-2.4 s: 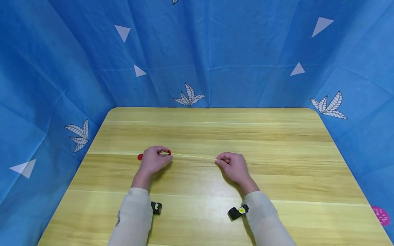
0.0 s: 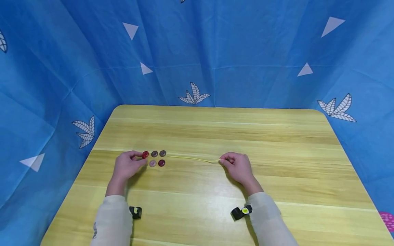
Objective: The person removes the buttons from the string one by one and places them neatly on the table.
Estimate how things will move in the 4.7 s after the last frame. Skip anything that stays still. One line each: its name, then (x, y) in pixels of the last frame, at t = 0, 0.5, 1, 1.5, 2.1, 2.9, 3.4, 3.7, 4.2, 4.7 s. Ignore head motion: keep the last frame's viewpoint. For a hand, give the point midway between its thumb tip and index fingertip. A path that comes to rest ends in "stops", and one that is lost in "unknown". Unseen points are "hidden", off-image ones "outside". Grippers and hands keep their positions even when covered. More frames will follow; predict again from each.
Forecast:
thin yellow string: (192, 158) (192, 158) (193, 158) (192, 158) (193, 158) (193, 159) (194, 159) (195, 160) (203, 161) (213, 161)
left hand: (147, 158) (144, 161) (146, 162) (146, 162) (146, 163) (156, 147) (176, 139) (185, 140) (204, 148) (211, 156)

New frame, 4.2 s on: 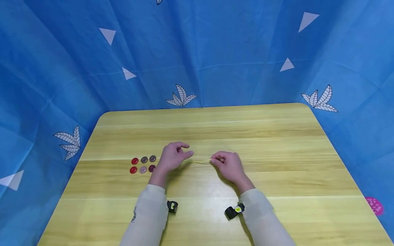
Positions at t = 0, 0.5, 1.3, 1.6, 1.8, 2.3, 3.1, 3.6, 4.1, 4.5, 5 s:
thin yellow string: (193, 162) (203, 162) (208, 161) (207, 161) (206, 160) (205, 158) (207, 158) (204, 162) (202, 163) (204, 159) (204, 159)
left hand: (193, 149) (201, 157) (209, 162) (208, 160) (207, 158) (207, 156) (208, 155) (203, 162) (200, 165) (209, 160) (212, 160)

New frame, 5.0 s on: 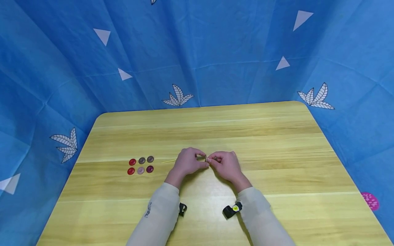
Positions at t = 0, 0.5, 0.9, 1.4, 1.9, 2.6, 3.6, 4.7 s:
pale pinkish-grey button: (206, 159) (206, 159) (207, 160) (204, 161) (197, 161) (185, 160) (163, 158) (145, 159)
thin yellow string: (201, 159) (201, 159) (202, 159) (206, 161) (201, 161) (193, 160) (185, 159) (180, 158)
left hand: (209, 160) (210, 161) (210, 162) (207, 163) (200, 163) (189, 162) (167, 159) (149, 160)

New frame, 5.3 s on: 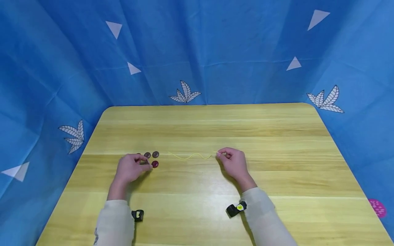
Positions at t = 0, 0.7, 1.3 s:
pale pinkish-grey button: (148, 163) (152, 171) (154, 173)
left hand: (152, 163) (156, 172) (156, 175)

